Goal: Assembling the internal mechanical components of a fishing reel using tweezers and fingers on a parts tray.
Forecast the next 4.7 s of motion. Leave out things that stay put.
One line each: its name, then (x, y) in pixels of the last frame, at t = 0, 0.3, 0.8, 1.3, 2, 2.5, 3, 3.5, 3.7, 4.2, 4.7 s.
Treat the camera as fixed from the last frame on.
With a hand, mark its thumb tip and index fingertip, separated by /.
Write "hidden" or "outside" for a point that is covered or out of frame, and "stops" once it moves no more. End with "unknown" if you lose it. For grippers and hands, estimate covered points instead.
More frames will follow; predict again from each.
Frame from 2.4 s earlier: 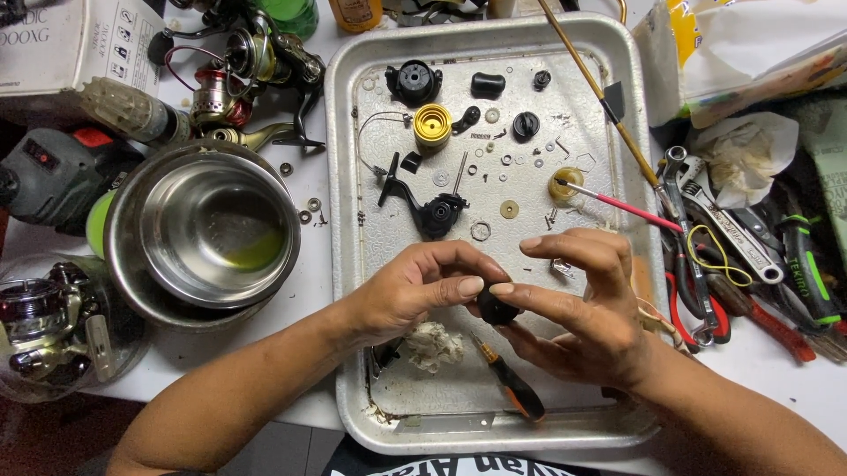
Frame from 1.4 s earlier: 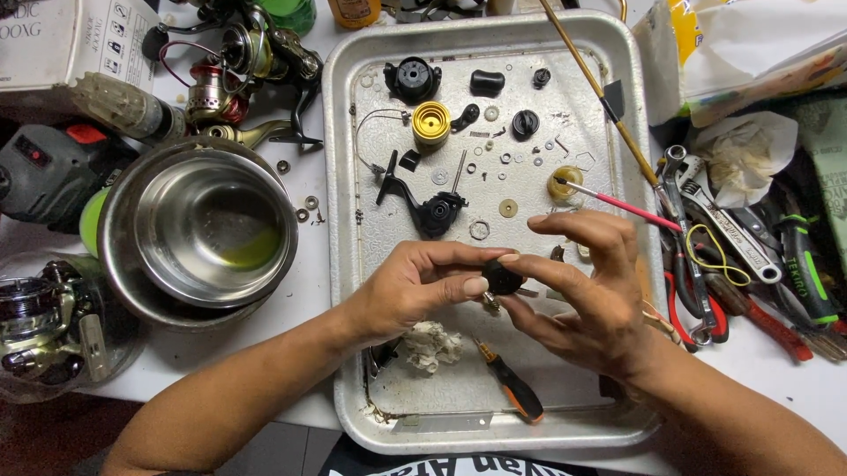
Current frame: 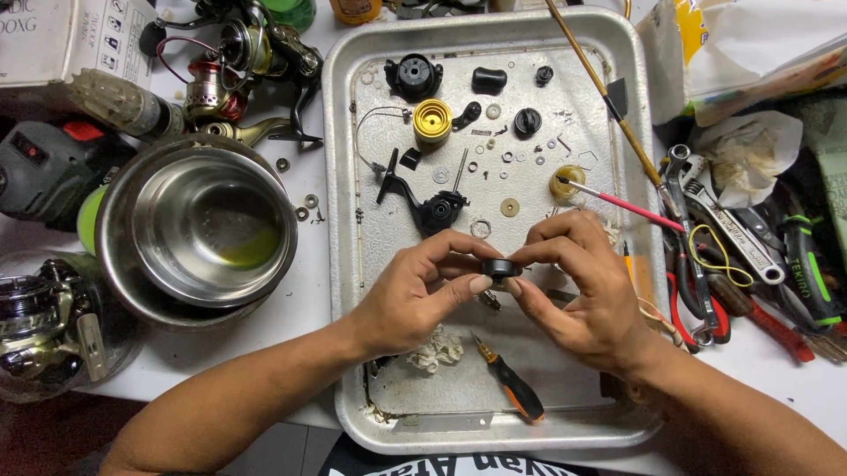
black round roller clutch bearing: (500, 270) (498, 281) (496, 299) (493, 285) (495, 275) (495, 275) (495, 272) (496, 290) (493, 300) (470, 291) (458, 286)
black round clutch cover: (500, 267) (498, 281) (496, 299) (493, 283) (495, 275) (495, 275) (495, 272) (496, 290) (493, 300) (470, 291) (458, 286)
left hand: (485, 284)/(498, 259) (487, 296)/(501, 270) (490, 323)/(496, 296) (485, 301)/(491, 279) (482, 280)/(483, 276) (482, 279)/(490, 277) (481, 278)/(488, 272) (470, 272)/(499, 277) (468, 290)/(493, 286) (448, 284)/(480, 275) (437, 281)/(462, 270)
right hand: (511, 279)/(514, 260) (513, 290)/(516, 264) (511, 306)/(520, 284) (509, 298)/(513, 279) (513, 283)/(510, 271) (511, 283)/(511, 272) (502, 305)/(515, 239) (503, 308)/(506, 264) (497, 315)/(507, 272) (469, 299)/(480, 259) (461, 307)/(471, 255)

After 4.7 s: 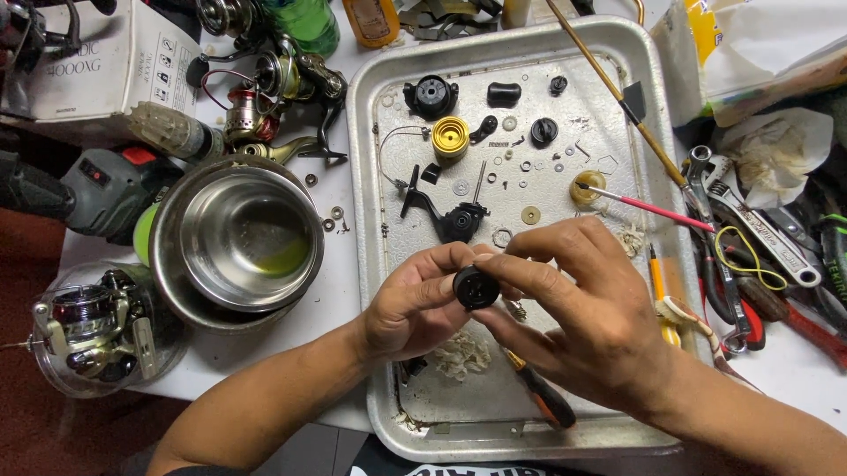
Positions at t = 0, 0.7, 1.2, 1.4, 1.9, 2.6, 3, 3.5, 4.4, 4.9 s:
black round roller clutch bearing: (476, 287) (475, 287) (481, 280) (480, 278) (488, 274) (500, 270) (498, 264) (497, 265) (502, 285) (501, 287)
black round clutch cover: (476, 287) (475, 287) (482, 280) (481, 278) (488, 274) (500, 270) (498, 264) (497, 265) (503, 285) (501, 287)
left hand: (456, 284)/(480, 272) (459, 290)/(480, 277) (459, 280)/(482, 271) (461, 275)/(482, 270) (467, 274)/(485, 271) (486, 273)/(482, 258) (480, 264)/(479, 251) (482, 266)/(481, 253) (481, 287)/(502, 280) (485, 289)/(498, 280)
right hand: (479, 308)/(488, 257) (475, 305)/(488, 259) (476, 293)/(498, 256) (472, 296)/(496, 251) (513, 283)/(507, 265) (515, 270)/(519, 275) (517, 261)/(512, 268) (494, 285)/(496, 238) (495, 305)/(496, 258) (492, 309)/(493, 259)

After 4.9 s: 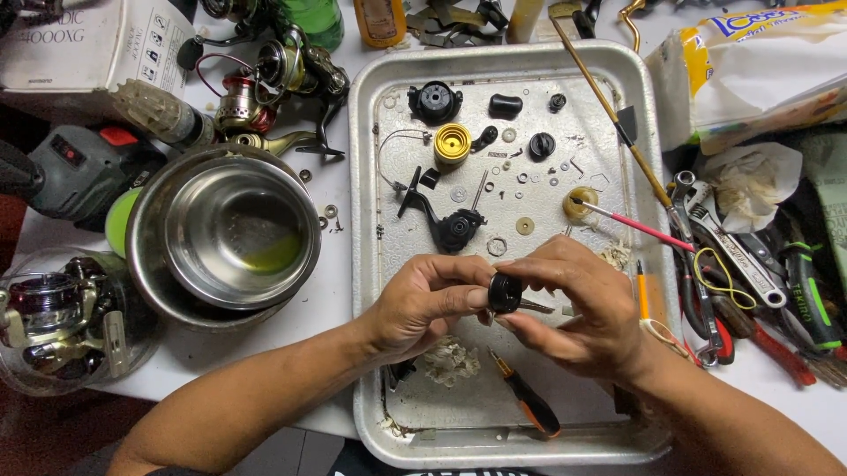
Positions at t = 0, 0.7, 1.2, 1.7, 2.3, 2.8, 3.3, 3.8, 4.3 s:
left hand: (486, 295)/(498, 287) (485, 291)/(494, 284) (484, 298)/(496, 289) (483, 301)/(491, 291) (487, 294)/(495, 290) (479, 301)/(487, 296) (482, 302)/(487, 296) (483, 288)/(504, 257) (483, 288)/(505, 266)

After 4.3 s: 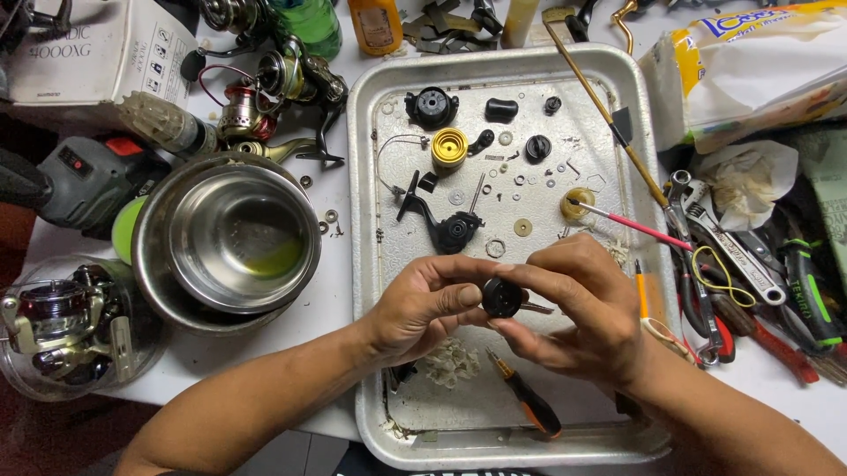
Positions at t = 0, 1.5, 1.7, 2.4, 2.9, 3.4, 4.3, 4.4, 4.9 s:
black round roller clutch bearing: (502, 297) (495, 288) (496, 290) (493, 285) (490, 282) (487, 281) (491, 286) stops
black round clutch cover: (502, 297) (497, 285) (497, 288) (496, 282) (493, 279) (490, 279) (493, 283) (493, 284) (547, 249)
left hand: (480, 289)/(502, 267) (475, 272)/(498, 257) (478, 275)/(499, 258) (473, 268)/(495, 255) (474, 266)/(495, 255) (471, 270)/(492, 256) (471, 277)/(490, 259) stops
right hand: (499, 318)/(505, 270) (497, 294)/(502, 292) (493, 300)/(504, 295) (496, 290)/(494, 292) (495, 288)/(487, 283) (496, 300)/(490, 272) (500, 303)/(490, 274) (498, 304)/(492, 276) (557, 271)/(562, 233)

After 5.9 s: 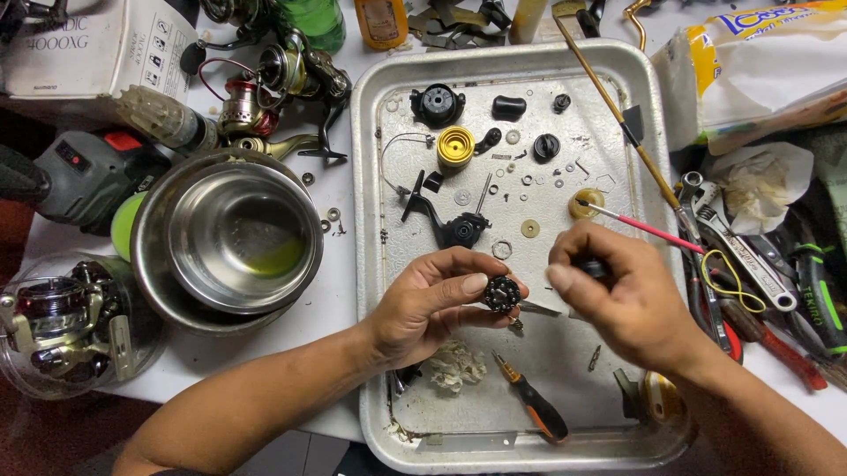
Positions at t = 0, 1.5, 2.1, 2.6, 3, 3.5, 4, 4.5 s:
black round clutch cover: (592, 270) (575, 324) (572, 337) (577, 335) (580, 333) (585, 331) (588, 313) (555, 285)
left hand: (481, 282)/(501, 273) (491, 295)/(508, 282) (490, 299)/(509, 283) (492, 300)/(509, 283) (491, 301)/(508, 284) (489, 297)/(508, 284) (488, 292)/(507, 283) (480, 284)/(500, 264)
right hand: (549, 273)/(562, 285) (519, 315)/(531, 303) (526, 320)/(517, 310) (526, 320)/(521, 318) (526, 322)/(523, 321) (533, 323)/(528, 307) (531, 320)/(541, 305) (534, 306)/(554, 288)

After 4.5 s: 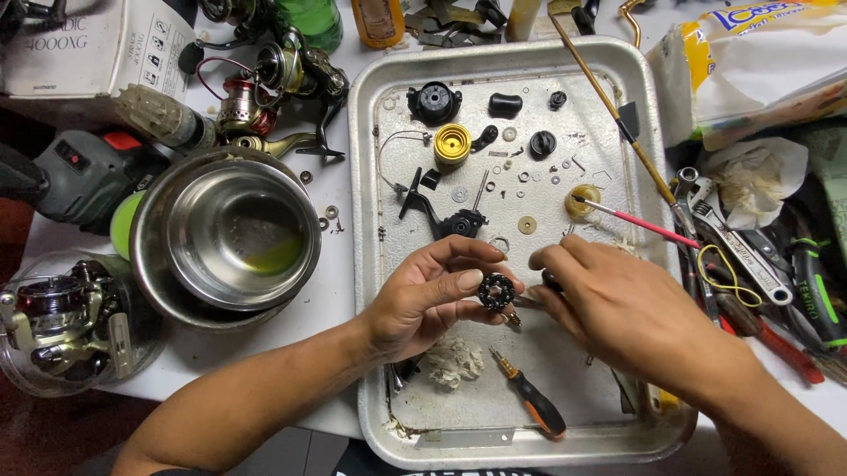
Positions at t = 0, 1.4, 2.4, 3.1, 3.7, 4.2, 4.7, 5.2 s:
black round clutch cover: (552, 280) (505, 262) stops
left hand: (477, 279)/(497, 259) (480, 283)/(502, 256) (478, 282)/(498, 245) (474, 291)/(499, 246) (467, 283)/(485, 231) (469, 282)/(486, 262) (468, 287)/(479, 267) (469, 291)/(480, 273)
right hand: (531, 301)/(551, 283) (488, 317)/(494, 290) (496, 324)/(490, 275) (489, 332)/(489, 277) (498, 308)/(511, 269) (503, 299)/(508, 274) (501, 301)/(511, 263) (503, 299)/(508, 282)

